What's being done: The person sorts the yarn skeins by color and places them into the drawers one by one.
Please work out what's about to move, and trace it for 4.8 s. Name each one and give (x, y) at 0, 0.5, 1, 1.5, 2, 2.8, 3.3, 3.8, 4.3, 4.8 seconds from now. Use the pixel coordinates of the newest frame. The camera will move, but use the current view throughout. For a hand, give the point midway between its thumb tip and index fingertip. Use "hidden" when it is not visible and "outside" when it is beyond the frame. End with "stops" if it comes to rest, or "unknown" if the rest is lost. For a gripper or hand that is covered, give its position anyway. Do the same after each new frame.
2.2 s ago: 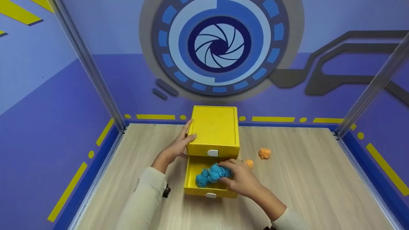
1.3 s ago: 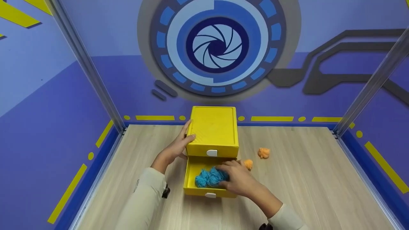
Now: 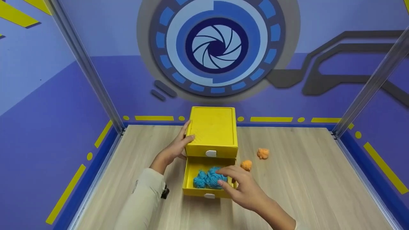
right hand: (219, 180) (213, 198) (212, 202) (215, 203) (215, 202) (214, 201) (215, 199) (217, 196) (217, 194) (217, 193)

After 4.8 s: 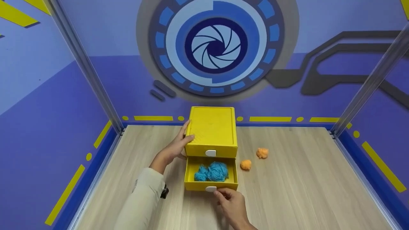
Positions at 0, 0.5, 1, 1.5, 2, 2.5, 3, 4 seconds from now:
yellow drawer with white handle: (212, 176) (211, 175) (211, 174) (211, 170) (211, 167) (212, 163) stops
right hand: (217, 193) (217, 192) (217, 189) (217, 183) (218, 175) (217, 170) (217, 169) (219, 171)

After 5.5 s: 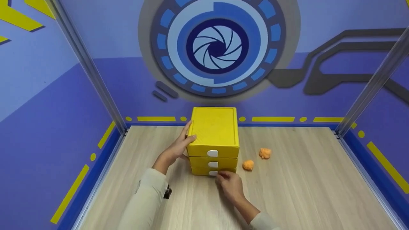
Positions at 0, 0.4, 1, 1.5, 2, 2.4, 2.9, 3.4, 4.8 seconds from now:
yellow drawer with white handle: (213, 172) (212, 172) (212, 172) (212, 172) (212, 173) (212, 175) (212, 180) (212, 183) (212, 186)
right hand: (220, 176) (219, 175) (219, 176) (219, 176) (218, 178) (218, 183) (218, 191) (218, 198) (218, 205)

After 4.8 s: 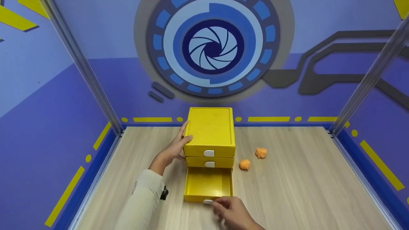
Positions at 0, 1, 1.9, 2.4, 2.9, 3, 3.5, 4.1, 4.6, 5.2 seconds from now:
small orange yarn ball: (245, 165) (245, 165) (244, 164) (242, 167) (242, 168) (242, 168) (243, 167) (245, 170) (239, 178) (223, 179)
right hand: (215, 205) (238, 174) (243, 164) (244, 167) (244, 168) (244, 168) (244, 167) (247, 172) (239, 179) (223, 180)

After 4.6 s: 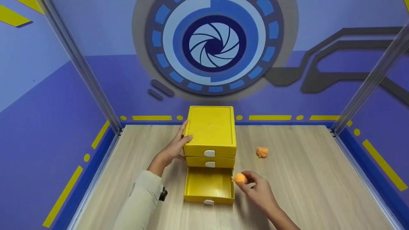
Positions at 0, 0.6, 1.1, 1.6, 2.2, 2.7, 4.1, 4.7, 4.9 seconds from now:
small orange yarn ball: (240, 178) (224, 179) (208, 180) (201, 182) (198, 185) (196, 187) stops
right hand: (240, 179) (224, 181) (208, 182) (202, 183) (201, 185) (201, 186) (247, 175) (254, 170) (256, 168)

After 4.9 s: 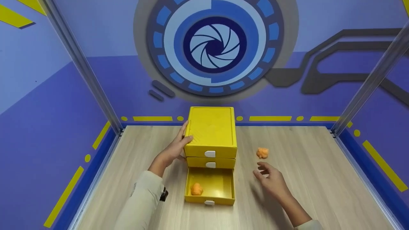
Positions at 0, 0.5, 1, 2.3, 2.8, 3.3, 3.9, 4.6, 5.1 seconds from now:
small orange yarn ball: (263, 153) (263, 153) (263, 153) (261, 156) (260, 158) (258, 162) (254, 169) (244, 178) (234, 180)
right hand: (257, 168) (263, 162) (264, 156) (262, 157) (261, 158) (258, 162) (253, 171) (243, 179) (233, 182)

